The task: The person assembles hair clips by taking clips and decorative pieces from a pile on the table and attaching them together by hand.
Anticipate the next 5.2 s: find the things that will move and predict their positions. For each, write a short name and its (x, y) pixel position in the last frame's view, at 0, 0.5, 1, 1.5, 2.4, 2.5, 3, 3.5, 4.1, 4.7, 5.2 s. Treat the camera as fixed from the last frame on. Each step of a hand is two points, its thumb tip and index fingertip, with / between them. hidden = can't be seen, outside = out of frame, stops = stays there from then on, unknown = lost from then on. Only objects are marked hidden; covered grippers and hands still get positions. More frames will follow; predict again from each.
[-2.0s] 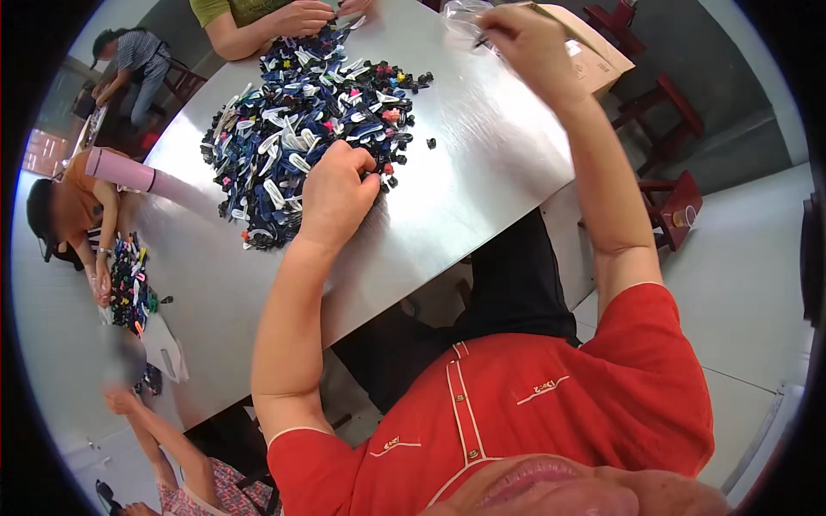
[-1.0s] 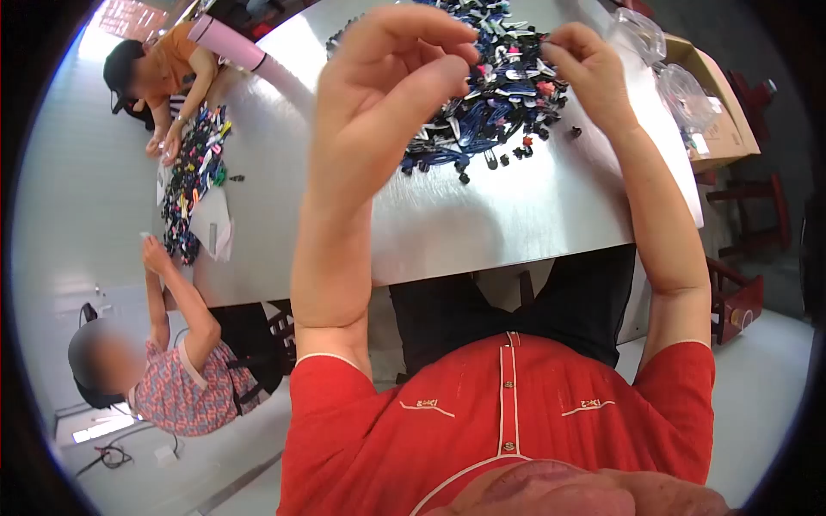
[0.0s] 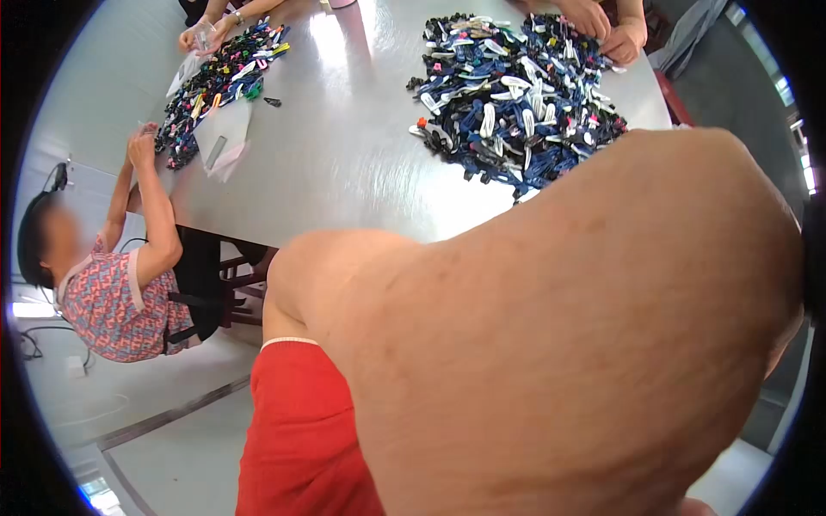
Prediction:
pile of mixed hair clips: (516, 101) (516, 101) (516, 101) (516, 101) (516, 101) (516, 101) (531, 107) (539, 110) (520, 113) (530, 111) (522, 102)
beige hair clip: hidden hidden hidden hidden hidden hidden hidden hidden hidden (569, 66) (578, 100)
beige hair clip: hidden hidden hidden hidden hidden hidden hidden hidden hidden (563, 67) (571, 87)
left hand: (522, 337)/(566, 253) (554, 354)/(590, 268) (578, 386)/(591, 316) (652, 390)/(639, 339) (515, 220)/(504, 177) (482, 173)/(449, 100) (530, 102)/(514, 59) (596, 93)/(591, 50) (507, 32)/(476, 22) (558, 74)/(548, 63) (491, 80)/(451, 54)
right hand: (623, 147)/(625, 148) (618, 138)/(623, 136) (618, 137)/(621, 135) (616, 144)/(618, 143) (615, 147)/(618, 147) (614, 148)/(618, 148) (610, 150)/(614, 148) (611, 150)/(615, 150) (615, 147)/(620, 148) (615, 146)/(620, 147) (660, 147)/(665, 142)

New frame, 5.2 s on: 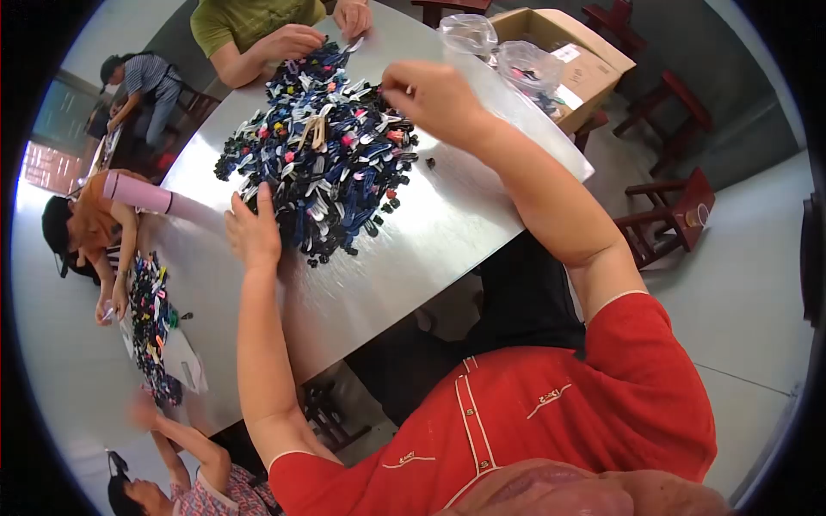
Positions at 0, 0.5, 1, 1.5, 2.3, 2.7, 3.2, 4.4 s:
beige hair clip: (319, 132) (319, 132) (319, 132) (327, 134) (339, 139) (379, 75) (495, 53) hidden
beige hair clip: (307, 128) (307, 128) (307, 128) (315, 133) (329, 143) (337, 166) (342, 163) hidden
left hand: (265, 187)/(235, 193) (262, 148)/(270, 148) (412, 227)/(390, 175) (396, 208)/(381, 172) (322, 146)/(323, 147) (344, 167)/(332, 170) (345, 164)/(339, 160) (352, 174)/(352, 168)
right hand: (391, 93)/(392, 83) (522, 37)/(524, 32) (385, 104)/(379, 100) (342, 129)/(335, 119) (340, 155)/(345, 150) (387, 82)/(390, 73) (500, 57)/(504, 52) (546, 50)/(536, 42)

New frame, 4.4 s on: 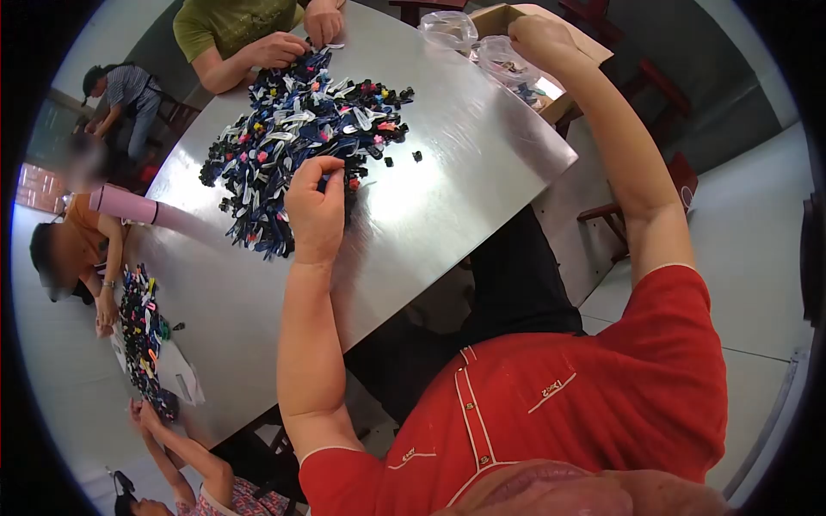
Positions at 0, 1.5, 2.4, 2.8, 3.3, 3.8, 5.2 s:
left hand: (338, 171)/(337, 165) (340, 170)/(342, 165) (335, 175)/(335, 173) (314, 176)/(315, 173) (346, 172)/(334, 163) (338, 165)/(326, 139) (334, 166)/(332, 158)
right hand: (525, 42)/(515, 35) (495, 70)/(508, 69) (486, 72)/(506, 70) (426, 103)/(426, 94) (360, 123)/(361, 113) (338, 153)/(335, 148) (488, 60)/(490, 60)

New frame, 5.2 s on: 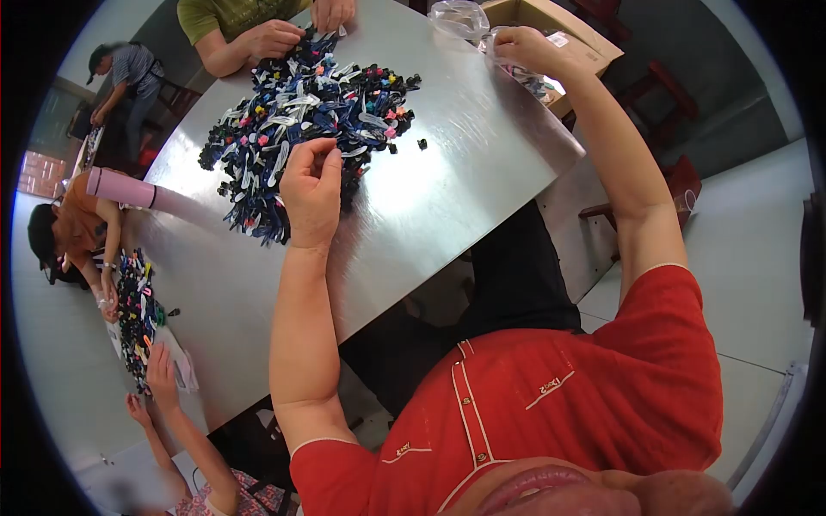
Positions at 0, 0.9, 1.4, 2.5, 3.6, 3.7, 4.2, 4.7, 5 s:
left hand: (335, 151)/(334, 143) (167, 288)/(250, 181) (129, 374)/(188, 251) (137, 337)/(220, 220) (277, 153)/(286, 164) (329, 164)/(309, 153) (363, 175)/(359, 158) (335, 174)/(300, 164) (363, 169)/(321, 133)
right hand: (496, 51)/(498, 51) (386, 140)/(401, 128) (346, 169)/(332, 162) (355, 150)/(349, 145) (487, 24)/(486, 17) (462, 39)/(459, 30) (336, 96)/(327, 85) (353, 114)/(346, 106) (390, 107)/(375, 101)

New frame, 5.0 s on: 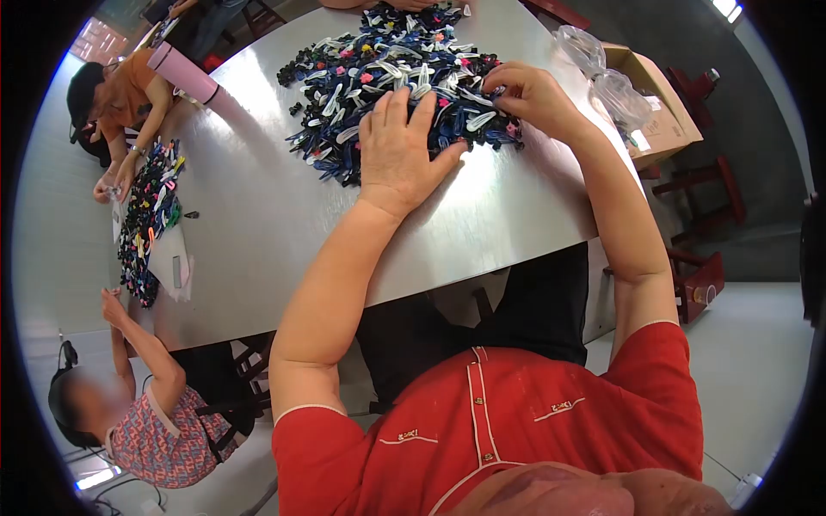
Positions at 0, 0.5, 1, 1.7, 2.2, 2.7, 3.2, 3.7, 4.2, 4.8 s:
pale gray snap clip: hidden hidden hidden (503, 78) (504, 86) (496, 134) (537, 80) hidden hidden hidden
left hand: (458, 147)/(432, 96) (432, 143)/(429, 110) (429, 117)/(422, 105) (471, 162)/(468, 133) (455, 150)/(452, 123) (447, 153)/(444, 133) (449, 154)/(445, 134) (446, 154)/(442, 133) (455, 160)/(455, 140) (387, 137)/(371, 131)
right hand: (500, 101)/(488, 90) (556, 126)/(561, 111) (492, 120)/(483, 102) (507, 87)/(503, 83) (513, 90)/(512, 85) (514, 138)/(510, 129) (547, 89)/(549, 83) (593, 63)/(595, 59) (504, 95)/(513, 88) (509, 90)/(512, 93)

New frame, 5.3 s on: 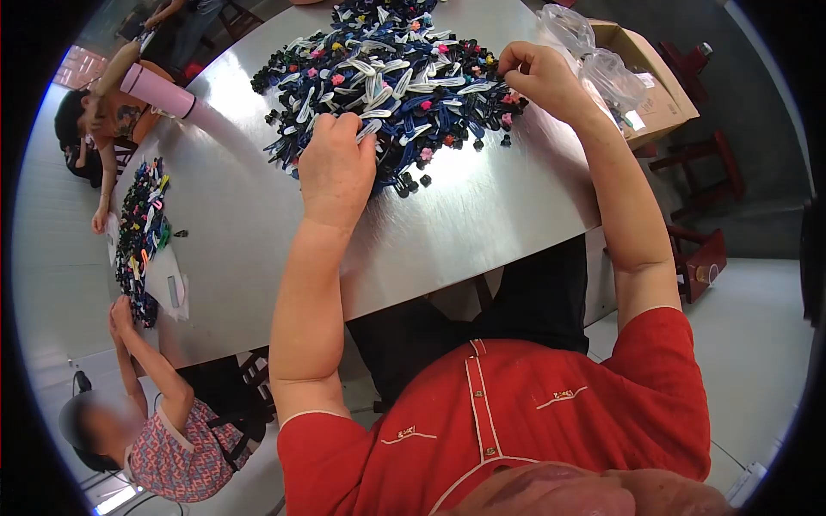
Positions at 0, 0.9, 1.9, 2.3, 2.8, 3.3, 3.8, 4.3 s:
left hand: (370, 137)/(356, 132) (376, 138)/(361, 130) (373, 136)/(362, 130) (372, 125)/(368, 123) (414, 138)/(404, 123) (401, 127)/(397, 128) (401, 130)/(399, 125) (394, 127)/(397, 123)
right hand: (508, 77)/(502, 72) (493, 88)/(499, 81) (466, 76)/(462, 65) (474, 68)/(476, 62) (501, 105)/(500, 98) (477, 82)/(471, 71) (476, 84)/(472, 72) (603, 47)/(604, 43)

